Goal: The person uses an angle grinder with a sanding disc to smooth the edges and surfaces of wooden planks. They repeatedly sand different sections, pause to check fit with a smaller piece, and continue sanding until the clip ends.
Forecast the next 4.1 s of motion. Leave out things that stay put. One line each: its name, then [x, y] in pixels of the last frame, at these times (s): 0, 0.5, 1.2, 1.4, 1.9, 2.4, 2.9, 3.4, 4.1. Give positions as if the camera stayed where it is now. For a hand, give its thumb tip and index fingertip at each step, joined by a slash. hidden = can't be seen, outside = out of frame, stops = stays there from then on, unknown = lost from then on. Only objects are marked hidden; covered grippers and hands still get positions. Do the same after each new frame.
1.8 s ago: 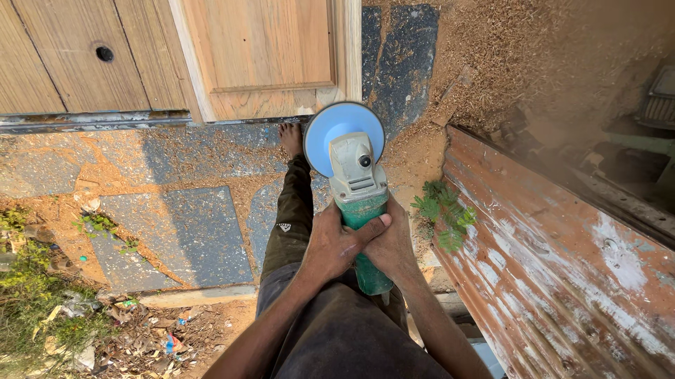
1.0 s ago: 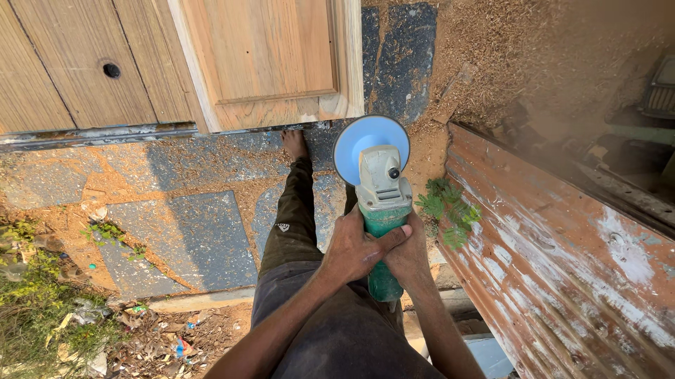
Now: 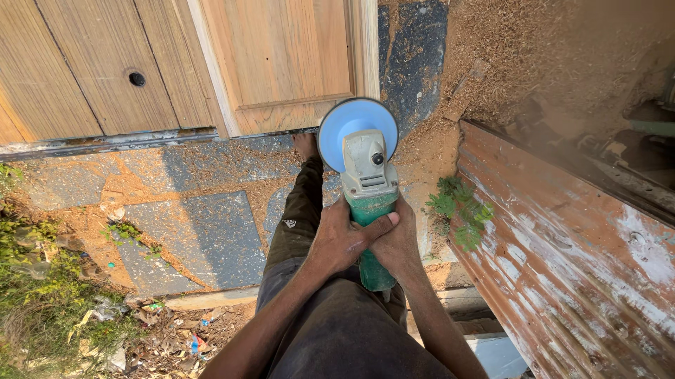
green angle grinder with blue sanding disc: [369, 193] [379, 199] [302, 196] [320, 191] [400, 218] [591, 200] outside hidden hidden
large raised wooden panel: [287, 58] [287, 58] [287, 58] [287, 58] [287, 58] [287, 58] [287, 58] [287, 58] outside
left hand: [395, 219]/[372, 199] [404, 228]/[377, 205] [334, 219]/[327, 211] [348, 219]/[335, 206] [425, 254]/[399, 223] [464, 304]/[483, 228] [572, 192]/[552, 94] outside outside
right hand: [347, 222]/[369, 190] [358, 226]/[375, 202] [297, 230]/[322, 190] [309, 227]/[330, 184] [378, 247]/[397, 217] [551, 220]/[553, 185] outside unknown

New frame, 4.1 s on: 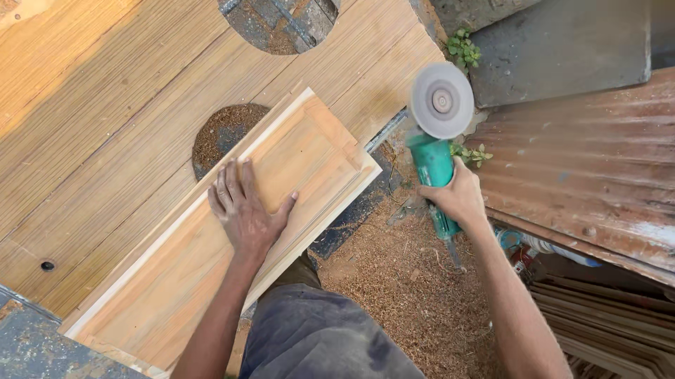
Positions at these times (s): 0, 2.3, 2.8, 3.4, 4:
green angle grinder with blue sanding disc: [433, 151] [389, 87] hidden hidden hidden
large raised wooden panel: [221, 244] hidden [286, 254] [288, 240] [294, 234]
small wooden rail with tenon ends: hidden outside outside [390, 254] [395, 253]
right hand: [421, 193]/[443, 169] outside outside [390, 259]/[398, 254] [389, 255]/[403, 248]

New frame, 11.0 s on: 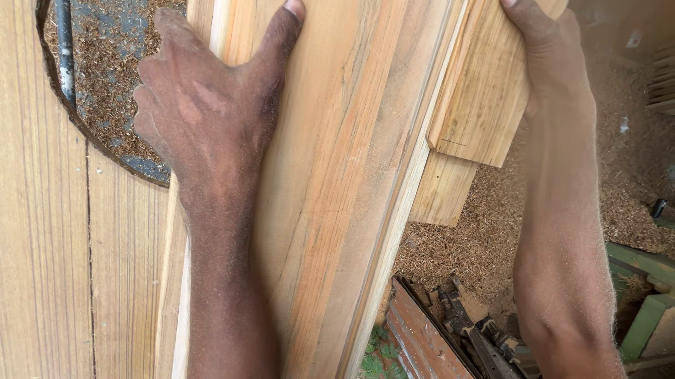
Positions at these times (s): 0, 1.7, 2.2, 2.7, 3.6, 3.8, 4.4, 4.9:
large raised wooden panel: [322, 168] hidden hidden [283, 188] [195, 208] [176, 212] [116, 281] outside
small wooden rail with tenon ends: [487, 63] [422, 317] outside outside hidden hidden hidden hidden
right hand: [500, 10]/[509, 13] [399, 351]/[421, 295] outside/[406, 376] outside outside unknown

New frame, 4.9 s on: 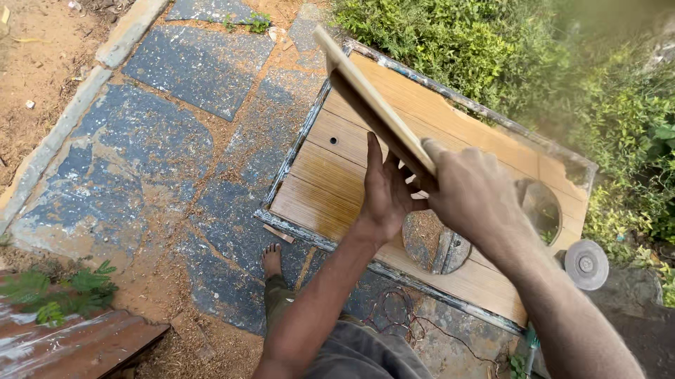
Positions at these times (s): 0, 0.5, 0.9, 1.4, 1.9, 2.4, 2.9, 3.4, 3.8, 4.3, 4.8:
green angle grinder with blue sanding disc: [575, 282] [575, 282] [575, 282] [575, 282] [635, 331] outside outside outside outside outside outside
large raised wooden panel: [382, 114] [376, 227] [376, 228] [375, 245] [391, 244] [400, 250] stops
left hand: [362, 153]/[395, 145] [313, 222]/[341, 221] [273, 229]/[275, 234] [367, 285]/[366, 295] [466, 344]/[498, 326] outside outside outside outside outside outside
right hand: [432, 178]/[437, 150] [358, 246]/[348, 212] [337, 272]/[357, 238] [439, 357]/[468, 347] [558, 355]/[605, 370] [592, 357]/[599, 348] outside outside outside outside outside

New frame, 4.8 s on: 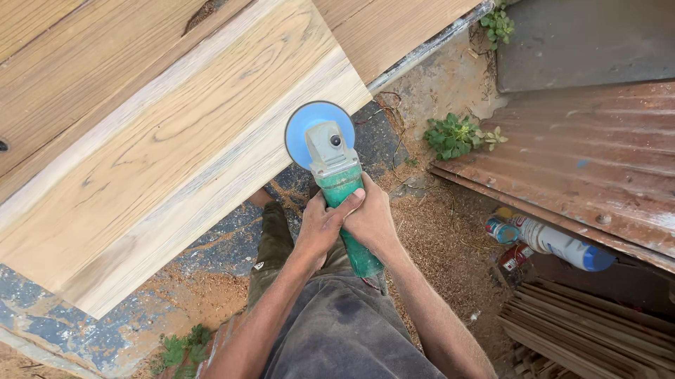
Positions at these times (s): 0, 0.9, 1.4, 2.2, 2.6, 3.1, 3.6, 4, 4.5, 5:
green angle grinder with blue sanding disc: [337, 179] [369, 153] [367, 163] [280, 223] [216, 282] [326, 184] [300, 208] [228, 251] [115, 329] outside
left hand: [360, 196]/[353, 193] [379, 180]/[362, 185] [379, 183]/[361, 189] [316, 230]/[306, 230] [255, 280]/[264, 274] [350, 193]/[335, 199] [328, 212]/[318, 206] [282, 240]/[276, 244] [205, 289]/[214, 289] [132, 332]/[164, 328]
right hand: [332, 206]/[345, 182] [345, 193]/[362, 170] [345, 197]/[361, 174] [282, 247]/[302, 217] [243, 291]/[257, 260] [326, 200]/[336, 177] [299, 225]/[312, 195] [256, 259]/[265, 226] [182, 312]/[189, 274] [118, 357]/[126, 318]

